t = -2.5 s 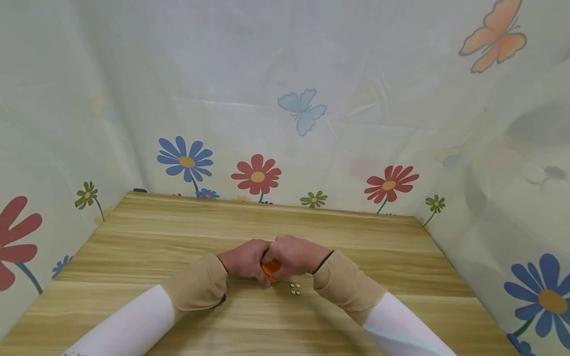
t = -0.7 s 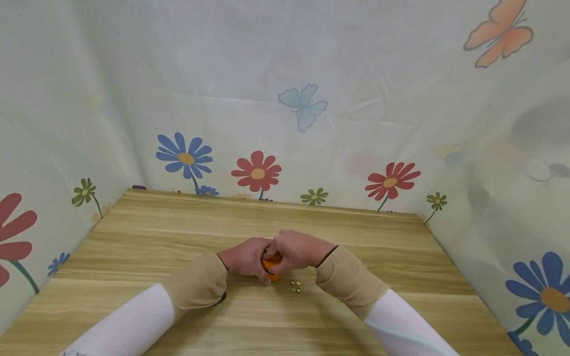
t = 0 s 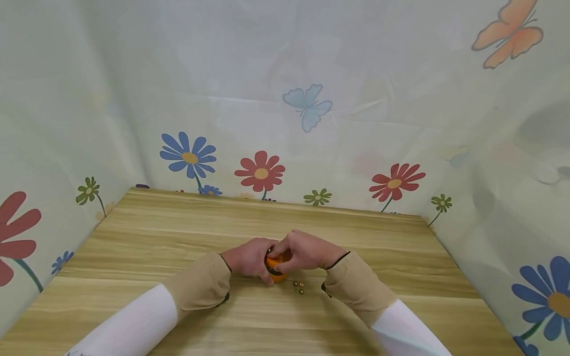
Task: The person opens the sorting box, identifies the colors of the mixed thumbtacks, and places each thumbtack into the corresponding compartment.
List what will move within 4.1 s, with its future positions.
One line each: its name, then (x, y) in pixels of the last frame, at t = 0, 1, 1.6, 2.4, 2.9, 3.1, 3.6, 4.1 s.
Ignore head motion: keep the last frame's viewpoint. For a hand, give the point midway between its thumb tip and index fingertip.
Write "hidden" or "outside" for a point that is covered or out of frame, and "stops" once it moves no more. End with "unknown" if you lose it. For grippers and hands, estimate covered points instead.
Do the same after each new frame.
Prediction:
orange round tin lid: (278, 260) (285, 254) (294, 245) (300, 245) (303, 250) (304, 251) (308, 253) (308, 254)
right hand: (278, 263) (289, 253) (295, 245) (304, 245) (308, 250) stops

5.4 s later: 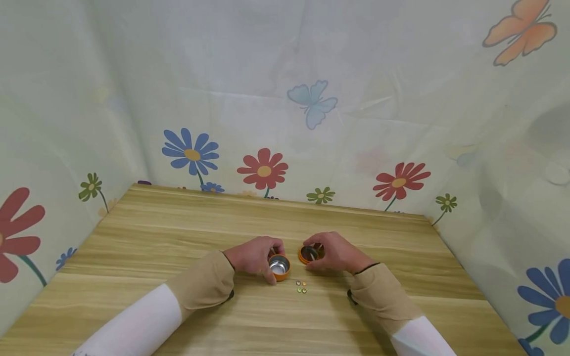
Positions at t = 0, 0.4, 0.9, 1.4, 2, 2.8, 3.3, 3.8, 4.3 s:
right hand: (310, 253) (306, 251) (304, 274) stops

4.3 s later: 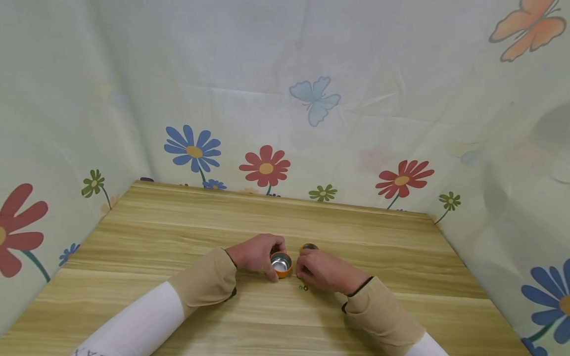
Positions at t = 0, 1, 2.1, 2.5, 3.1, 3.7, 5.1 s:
blue thumbtack: hidden (299, 276) (294, 261) (295, 255) (301, 252) (298, 253) (295, 257)
right hand: (304, 271) (302, 270) (299, 260) (302, 256) (305, 254) (303, 256) (300, 257)

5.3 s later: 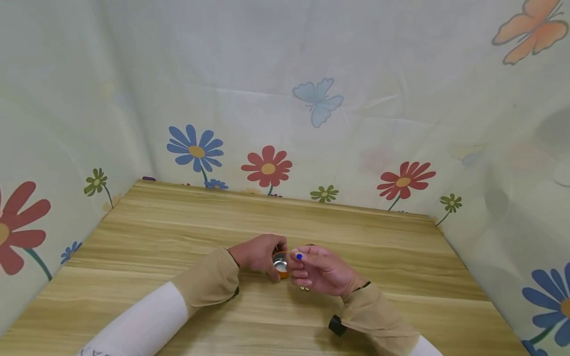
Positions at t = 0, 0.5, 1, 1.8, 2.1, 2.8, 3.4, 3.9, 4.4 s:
blue thumbtack: (299, 256) (293, 256) (287, 254) (282, 259) hidden hidden hidden (283, 267) (283, 267)
right hand: (304, 257) (299, 258) (294, 255) (288, 258) (287, 258) (286, 259) (285, 261) (290, 257) (303, 264)

